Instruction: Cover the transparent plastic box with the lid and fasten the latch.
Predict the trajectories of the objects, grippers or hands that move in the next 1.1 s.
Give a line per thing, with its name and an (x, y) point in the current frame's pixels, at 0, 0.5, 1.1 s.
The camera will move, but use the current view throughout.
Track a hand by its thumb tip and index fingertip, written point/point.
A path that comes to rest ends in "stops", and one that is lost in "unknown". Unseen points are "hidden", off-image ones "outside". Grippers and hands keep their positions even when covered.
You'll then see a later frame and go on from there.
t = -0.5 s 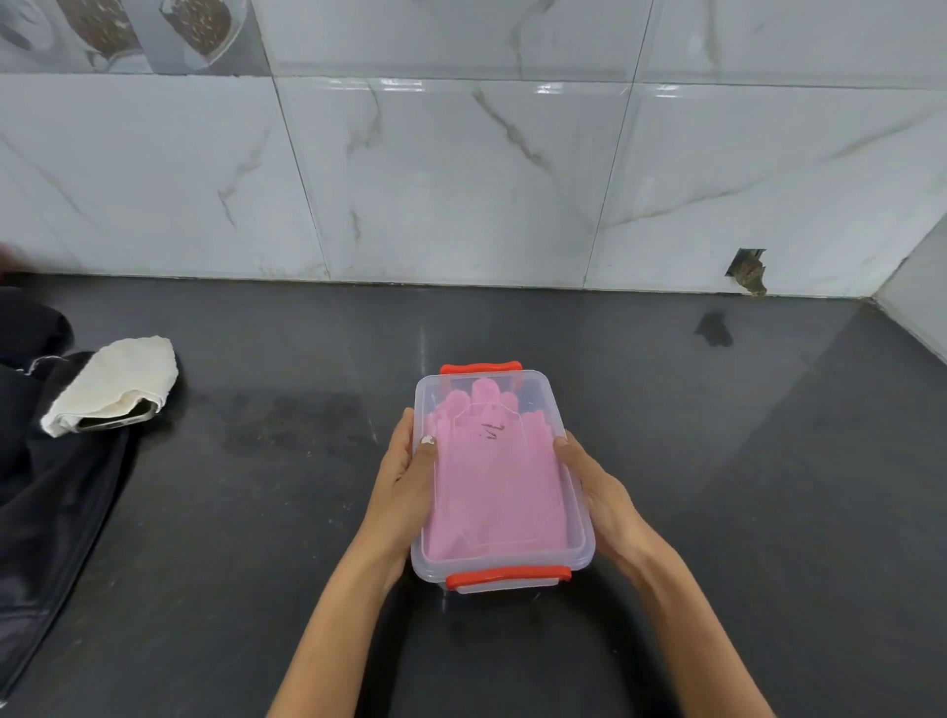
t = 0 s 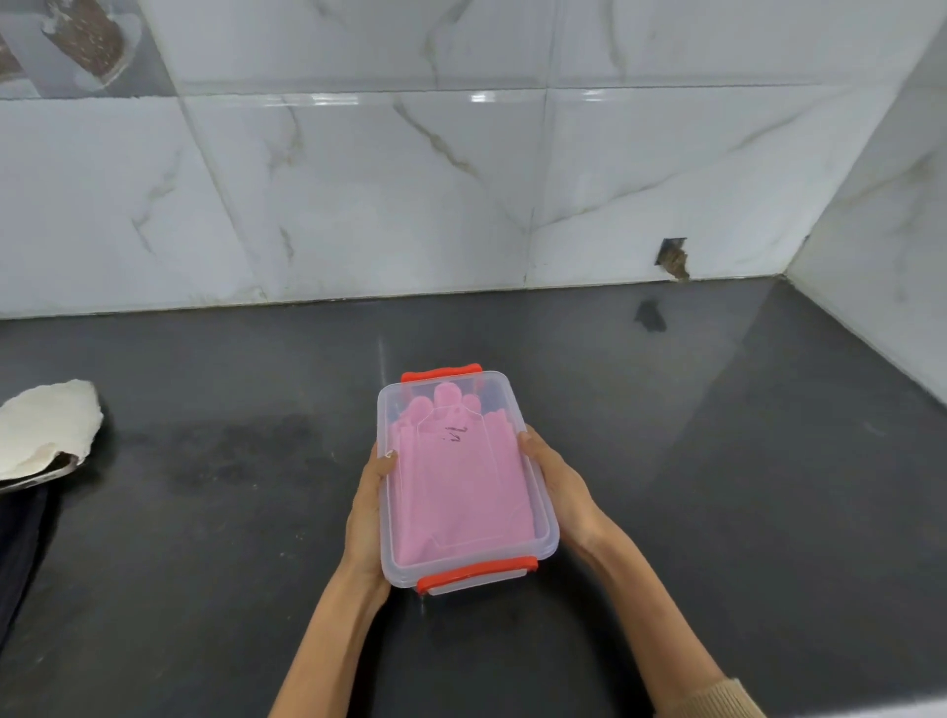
clear lidded plastic box with red latches and pink gloves inside: (463, 481) (616, 436) (677, 435)
left hand: (402, 460)/(424, 447) (566, 401)/(576, 397) (640, 387)/(628, 384)
right hand: (516, 429)/(490, 423) (668, 400)/(640, 412) (726, 400)/(699, 410)

